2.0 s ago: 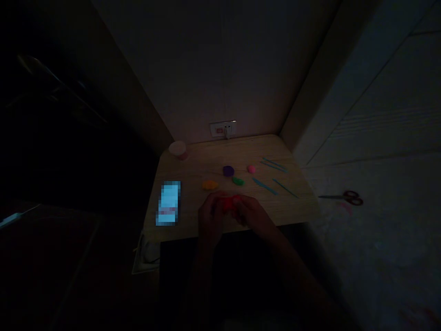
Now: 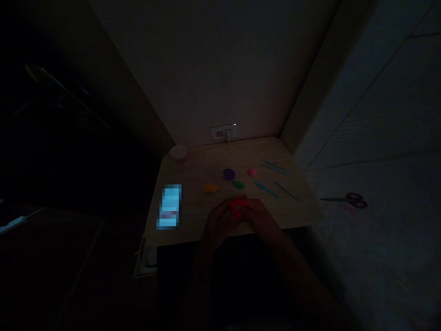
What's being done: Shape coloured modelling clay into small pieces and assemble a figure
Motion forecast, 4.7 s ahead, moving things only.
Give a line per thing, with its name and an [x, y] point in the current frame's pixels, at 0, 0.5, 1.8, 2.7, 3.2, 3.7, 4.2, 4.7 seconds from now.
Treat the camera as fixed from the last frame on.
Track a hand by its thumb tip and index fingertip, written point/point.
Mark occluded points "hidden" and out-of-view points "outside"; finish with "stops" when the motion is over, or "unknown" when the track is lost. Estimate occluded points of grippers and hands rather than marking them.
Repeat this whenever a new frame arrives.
red modelling clay: [237, 206] [228, 205] [240, 206] [219, 201] [222, 202] [240, 196] [236, 203] [235, 197]
left hand: [237, 214]/[241, 198] [230, 205]/[229, 204] [246, 207]/[244, 193] [208, 190]/[221, 197] [225, 199]/[227, 197] unknown
right hand: [231, 206]/[228, 216] [227, 215]/[221, 209] [241, 185]/[230, 193] [233, 197]/[236, 184] [221, 211]/[220, 192] [236, 189]/[238, 198] [242, 186]/[241, 202] [233, 195]/[233, 199]

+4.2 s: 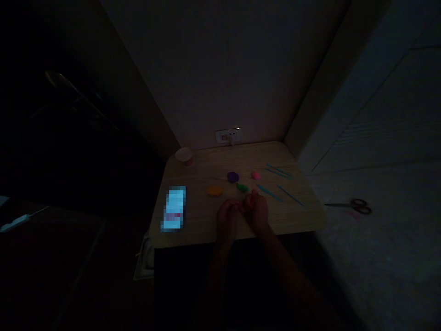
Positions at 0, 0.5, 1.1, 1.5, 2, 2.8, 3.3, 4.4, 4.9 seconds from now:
red modelling clay: [240, 206] [239, 200] [239, 206] [229, 202] [226, 204] [242, 200] stops
orange modelling clay: [215, 191] [215, 191] [215, 191] [215, 191] [215, 191] [210, 186] [205, 192] [208, 203] [209, 192]
left hand: [238, 203]/[240, 205] [244, 207]/[241, 194] [242, 207]/[245, 197] [229, 201]/[234, 197] [228, 206]/[230, 192] [215, 184]/[216, 186] [197, 177]/[205, 195] [204, 190]/[202, 202] [220, 183]/[222, 175]
right hand: [247, 189]/[245, 205] [238, 198]/[237, 202] [244, 198]/[231, 197] [231, 203]/[225, 207] [228, 208]/[223, 200] [240, 201]/[237, 198] [239, 203]/[235, 200] [240, 208]/[234, 204] [240, 209]/[233, 204]

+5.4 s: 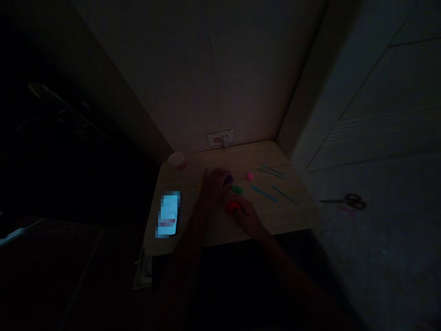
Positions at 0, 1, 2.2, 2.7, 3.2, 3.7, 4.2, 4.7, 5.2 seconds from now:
red modelling clay: [233, 206] [245, 206] hidden hidden hidden [225, 212] [215, 211] [216, 204] [229, 205]
left hand: [228, 184]/[231, 173] [243, 188]/[245, 187] [221, 207]/[222, 181] [192, 215]/[219, 189] [223, 209]/[230, 184] [227, 209]/[230, 203] [210, 202]/[216, 208] [198, 198]/[215, 201] [205, 200]/[227, 194]
right hand: [234, 212]/[226, 207] [247, 199]/[249, 218] [196, 219]/[204, 182] [207, 210]/[206, 179] [177, 240]/[182, 196] [246, 179]/[236, 175] [273, 183]/[238, 183] [245, 196]/[232, 193] [230, 207]/[223, 199]

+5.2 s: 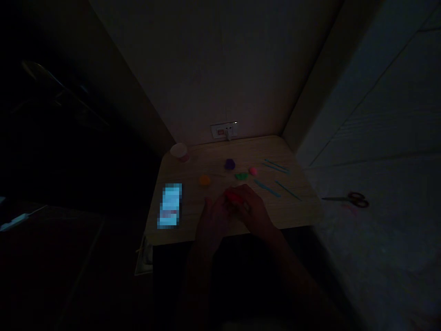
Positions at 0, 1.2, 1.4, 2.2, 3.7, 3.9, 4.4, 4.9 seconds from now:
red modelling clay: [232, 198] hidden hidden hidden hidden [221, 198] [222, 204] [224, 202]
left hand: [207, 192]/[230, 187] [223, 193]/[238, 181] [217, 200]/[224, 190] [199, 199]/[205, 182] [233, 198]/[232, 193] [230, 198]/[224, 191] [215, 194]/[225, 203] [202, 191]/[228, 190]
right hand: [233, 200]/[226, 192] [193, 211]/[192, 172] [205, 203]/[198, 181] [189, 242]/[183, 198] [236, 193]/[239, 176] [244, 191]/[242, 182] [243, 194]/[238, 197] [223, 213]/[218, 193]

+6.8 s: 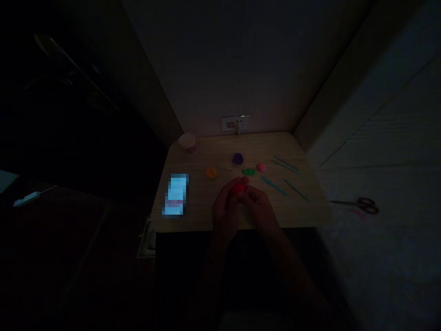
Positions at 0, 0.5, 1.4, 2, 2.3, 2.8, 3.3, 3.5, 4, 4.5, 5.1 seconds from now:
red modelling clay: [238, 188] [237, 190] [235, 194] [239, 192] [236, 195] [238, 196] [234, 191] [233, 193] [235, 195] [236, 197] hidden
left hand: [238, 193]/[238, 180] [238, 192]/[235, 180] [235, 192]/[234, 183] [237, 193]/[237, 181] [239, 194]/[238, 194] [230, 190]/[228, 193] [239, 193]/[230, 187] [237, 195]/[229, 186] [236, 198]/[232, 196] [240, 197]/[235, 191] [261, 211]/[260, 186]
right hand: [235, 193]/[237, 200] [241, 189]/[236, 198] [237, 204]/[235, 183] [238, 199]/[236, 188] [238, 200]/[240, 191] [243, 193]/[245, 190] [241, 195]/[243, 188] [233, 203]/[235, 190] [241, 193]/[237, 195] [243, 196]/[230, 197] [256, 181]/[240, 176]

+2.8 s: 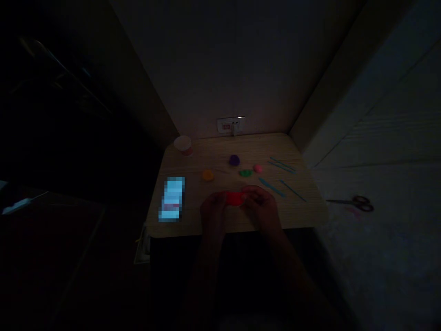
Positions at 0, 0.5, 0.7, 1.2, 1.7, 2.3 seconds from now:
left hand: [227, 193]/[225, 195] [236, 196]/[227, 189] [234, 198]/[226, 188] [232, 201]/[229, 199] [237, 200]/[232, 193] [257, 213]/[256, 188]
right hand: [240, 195]/[242, 192] [238, 197]/[240, 190] [230, 205]/[231, 192] [237, 195]/[234, 197] [239, 198]/[227, 200] [252, 184]/[236, 179]

